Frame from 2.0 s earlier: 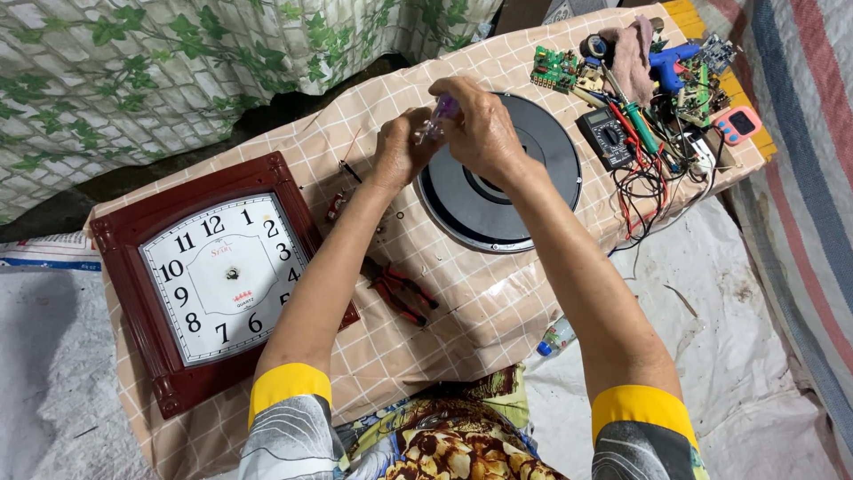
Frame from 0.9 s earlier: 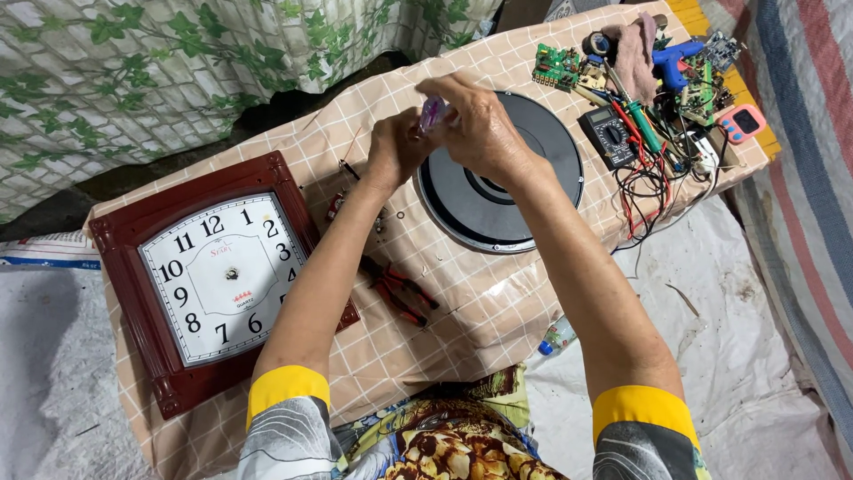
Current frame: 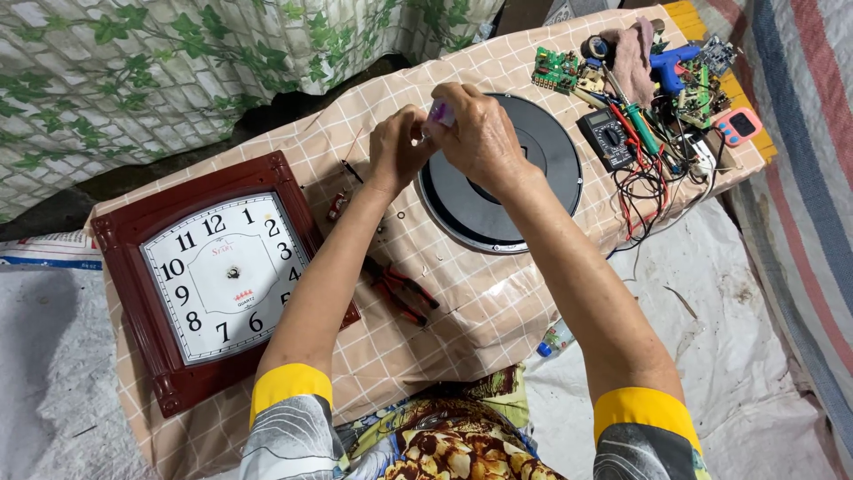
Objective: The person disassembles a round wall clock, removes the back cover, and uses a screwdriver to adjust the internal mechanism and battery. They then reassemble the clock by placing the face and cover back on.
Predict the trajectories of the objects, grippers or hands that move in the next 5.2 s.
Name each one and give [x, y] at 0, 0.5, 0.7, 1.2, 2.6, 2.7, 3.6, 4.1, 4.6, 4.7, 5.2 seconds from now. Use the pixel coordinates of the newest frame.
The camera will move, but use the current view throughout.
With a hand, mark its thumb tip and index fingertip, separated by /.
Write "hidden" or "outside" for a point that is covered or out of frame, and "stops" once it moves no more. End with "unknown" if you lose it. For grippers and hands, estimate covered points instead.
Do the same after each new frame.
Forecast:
purple-handled screwdriver: [436, 117] [431, 122] [432, 125] [428, 121] [478, 176] [481, 187] [637, 253] [659, 203] [655, 195] [654, 194] [646, 186]
left hand: [444, 133]/[423, 128] [439, 142]/[427, 139] [437, 145]/[434, 132] [435, 137]/[424, 133] [419, 186]/[426, 175] [420, 189]/[425, 183] [446, 205]/[447, 184] [464, 212]/[460, 188] [463, 210]/[460, 185] [462, 210]/[459, 185] [542, 195]/[556, 165]
right hand: [431, 123]/[438, 99] [422, 122]/[431, 107] [446, 123]/[423, 109] [430, 131]/[419, 93] [491, 173]/[496, 160] [496, 183]/[501, 172] [656, 252]/[665, 253] [673, 196]/[683, 194] [665, 187]/[676, 187] [665, 188]/[674, 188] [657, 178]/[665, 176]

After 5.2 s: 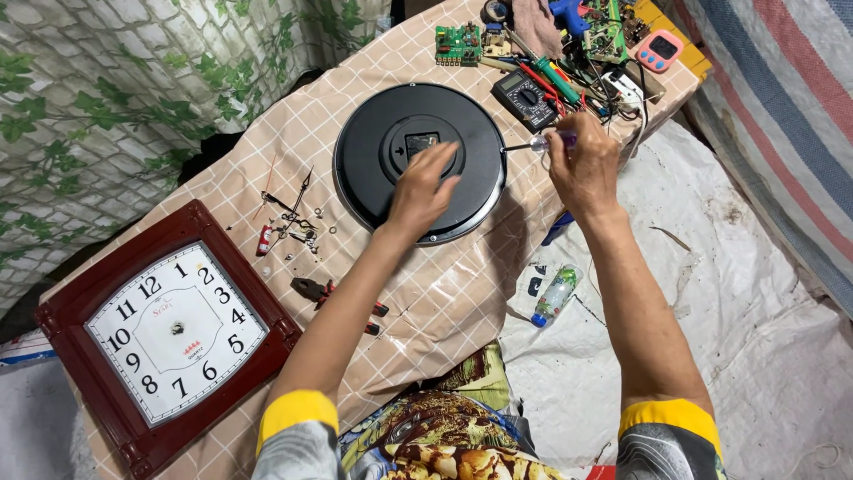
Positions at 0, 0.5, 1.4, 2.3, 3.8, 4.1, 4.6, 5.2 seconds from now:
purple-handled screwdriver: [544, 143] [528, 103] [531, 100] [531, 100] [526, 103] [526, 100] [524, 107] [536, 126]
left hand: [456, 178]/[458, 146] [528, 128]/[529, 129] [534, 124]/[518, 116] [531, 127]/[524, 108] [528, 125]/[523, 120] [534, 130]/[526, 110] [524, 134]/[517, 119] [483, 184]/[498, 142]
right hand: [551, 133]/[557, 128] [537, 102]/[538, 98] [529, 95]/[541, 80] [530, 96]/[525, 73] [525, 106]/[510, 83] [527, 92]/[529, 68] [521, 114]/[514, 74] [540, 127]/[529, 97]

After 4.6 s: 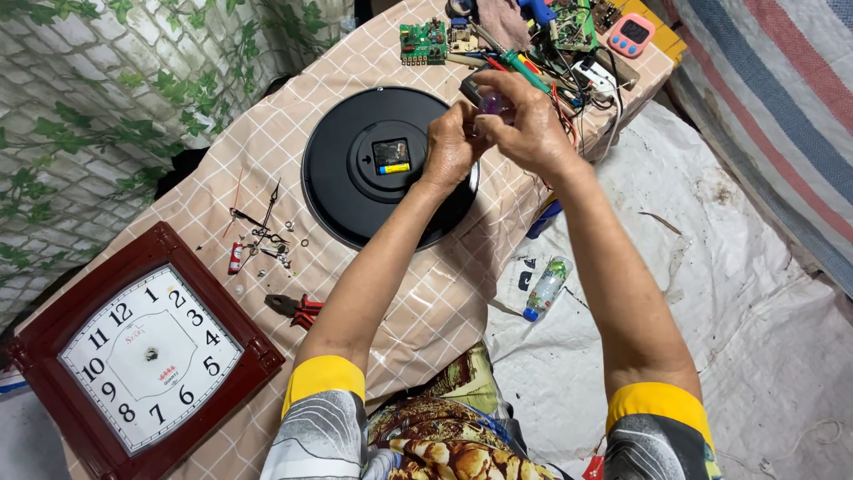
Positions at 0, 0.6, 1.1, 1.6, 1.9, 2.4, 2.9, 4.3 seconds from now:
purple-handled screwdriver: [488, 112] [502, 131] [504, 120] [492, 111] [495, 117] [566, 189] [548, 251] [538, 274]
left hand: [495, 137]/[486, 123] [460, 188]/[472, 145] [491, 141]/[486, 146] [480, 124]/[488, 134] [495, 148]/[498, 139] [482, 160]/[475, 151] [472, 159]/[475, 155] [472, 151]/[473, 147]
right hand: [486, 120]/[475, 80] [507, 131]/[492, 102] [501, 120]/[495, 96] [484, 118]/[490, 88] [499, 126]/[480, 90] [562, 180]/[574, 151] [555, 251]/[577, 229] [556, 275]/[574, 263]

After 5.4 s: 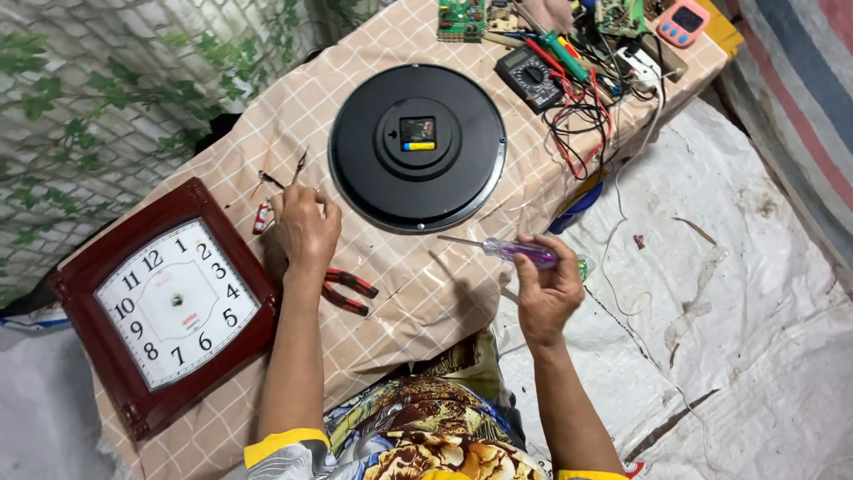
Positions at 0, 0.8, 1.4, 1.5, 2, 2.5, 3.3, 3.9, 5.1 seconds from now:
purple-handled screwdriver: [504, 249] [447, 242] [437, 218] [434, 219] [429, 219] [424, 220] [411, 209] stops
left hand: [326, 209]/[322, 206] [419, 230]/[426, 223] [422, 231]/[425, 227] [419, 226]/[422, 224] [418, 228]/[423, 223] [416, 228]/[423, 209] [429, 226]/[424, 182] [433, 228]/[425, 208] [424, 225]/[421, 203]
right hand: [514, 252]/[537, 236] [447, 241]/[464, 223] [421, 217]/[434, 195] [418, 216]/[432, 196] [416, 217]/[426, 198] [413, 218]/[419, 194] [408, 210]/[407, 186] [393, 226]/[378, 197] [404, 222]/[393, 185]

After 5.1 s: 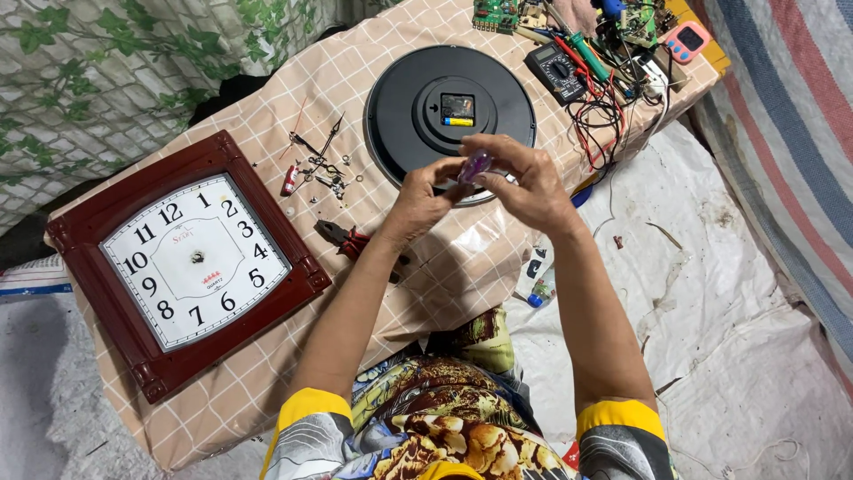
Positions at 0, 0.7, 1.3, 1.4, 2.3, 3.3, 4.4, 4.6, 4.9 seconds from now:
purple-handled screwdriver: [472, 171] [475, 173] [473, 178] [475, 176] [475, 175] [474, 179] [478, 188] [473, 185] [477, 191]
left hand: [473, 191]/[473, 169] [488, 197]/[484, 159] [482, 196]/[474, 176] [477, 191]/[473, 176] [476, 201]/[477, 173] [473, 199]/[471, 186] [468, 193]/[471, 194] stops
right hand: [468, 181]/[464, 142] [466, 183]/[461, 142] [460, 189]/[462, 142] [462, 186]/[464, 143] [471, 188]/[463, 139] [466, 194]/[462, 151] [473, 201]/[463, 151] [456, 193]/[462, 150] [475, 203]/[465, 162]

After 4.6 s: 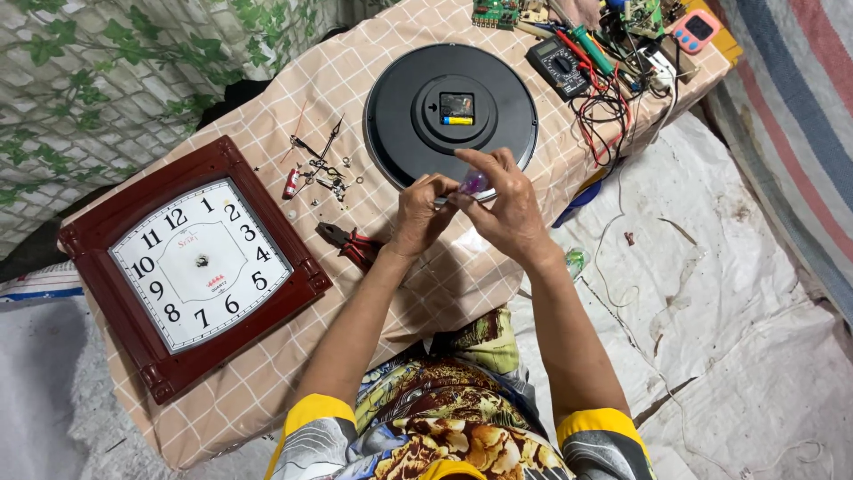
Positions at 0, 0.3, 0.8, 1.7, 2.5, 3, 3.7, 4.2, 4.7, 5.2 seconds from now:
purple-handled screwdriver: [469, 188] [473, 195] [464, 193] [471, 209] [504, 222] [544, 254] [549, 267] [546, 267] [538, 270] [537, 269]
left hand: [461, 194]/[464, 195] [466, 204]/[470, 198] [468, 199]/[463, 202] [445, 214]/[446, 202] [457, 210]/[454, 205] [424, 202]/[421, 196] [336, 178]/[341, 164] [322, 187]/[333, 178] [328, 199]/[333, 195] [349, 200]/[346, 198]
right hand: [453, 197]/[457, 154] [471, 206]/[460, 165] [468, 202]/[458, 169] [477, 220]/[464, 194] [505, 238]/[508, 209] [551, 265]/[567, 238] [561, 275]/[575, 250] [562, 275]/[576, 251] [556, 276]/[569, 255] [556, 275]/[568, 252]

